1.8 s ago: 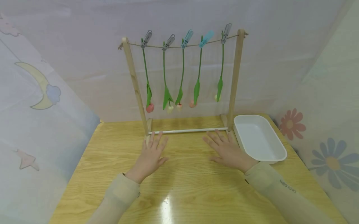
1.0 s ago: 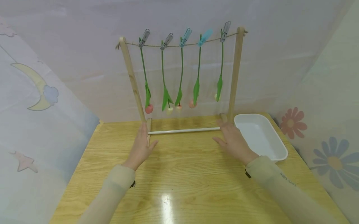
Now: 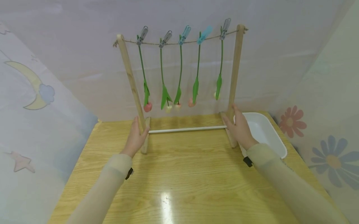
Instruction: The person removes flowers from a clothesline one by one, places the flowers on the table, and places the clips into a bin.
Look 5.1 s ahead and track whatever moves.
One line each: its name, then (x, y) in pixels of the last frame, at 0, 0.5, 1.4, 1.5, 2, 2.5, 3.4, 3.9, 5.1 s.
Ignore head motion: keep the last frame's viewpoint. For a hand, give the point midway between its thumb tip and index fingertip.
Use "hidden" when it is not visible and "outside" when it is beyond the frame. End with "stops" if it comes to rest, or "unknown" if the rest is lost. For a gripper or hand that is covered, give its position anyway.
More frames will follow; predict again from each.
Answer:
left hand: (145, 121) (145, 119) (141, 112) (141, 112) (140, 108) (137, 102) (133, 92) (133, 89) (140, 92)
right hand: (233, 109) (236, 107) (239, 101) (239, 100) (239, 97) (242, 89) (241, 81) (239, 81) (238, 80)

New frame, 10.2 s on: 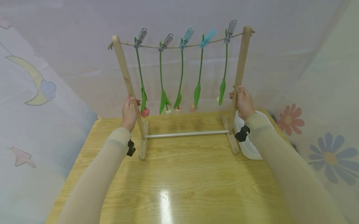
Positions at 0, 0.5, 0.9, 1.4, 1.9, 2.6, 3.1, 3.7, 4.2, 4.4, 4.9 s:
left hand: (138, 98) (137, 95) (134, 95) (131, 95) (125, 90) (127, 83) (132, 80) (136, 78) (137, 77) (138, 76) (139, 74)
right hand: (240, 84) (242, 86) (241, 86) (247, 85) (248, 80) (255, 72) (258, 62) (248, 52) (235, 46) (230, 43) (210, 41)

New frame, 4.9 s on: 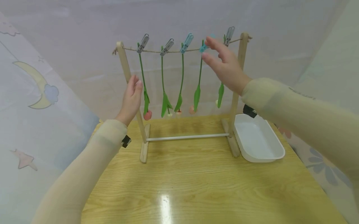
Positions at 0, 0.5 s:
right hand: (209, 44) (194, 38)

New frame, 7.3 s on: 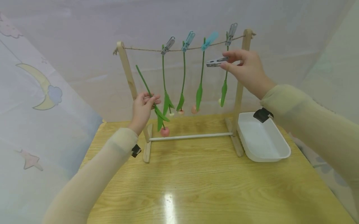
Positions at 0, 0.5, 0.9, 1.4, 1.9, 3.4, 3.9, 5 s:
pink tulip with green stem: (153, 101) (156, 111) (160, 118) (165, 129) (170, 137) (177, 142) (179, 145) (180, 145)
gray clothespin: (217, 62) (225, 74) (233, 83) (243, 93) (252, 103) (260, 113) (259, 114) (244, 122)
left hand: (158, 95) (157, 103) (159, 113) (162, 126) (165, 134) (173, 140) (174, 145) (173, 148)
right hand: (226, 59) (233, 71) (241, 81) (252, 91) (259, 100) (269, 113) (266, 113) (253, 122)

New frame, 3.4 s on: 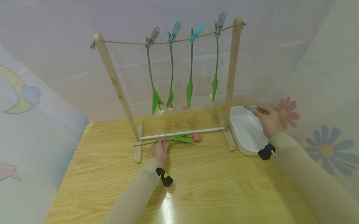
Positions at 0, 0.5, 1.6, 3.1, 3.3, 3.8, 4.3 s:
gray clothespin: (252, 108) (250, 108) (236, 117) (236, 126) stops
left hand: (164, 139) (166, 143) (164, 147) (151, 138) (148, 136) (143, 130) (141, 121)
right hand: (260, 107) (258, 107) (245, 116) unknown

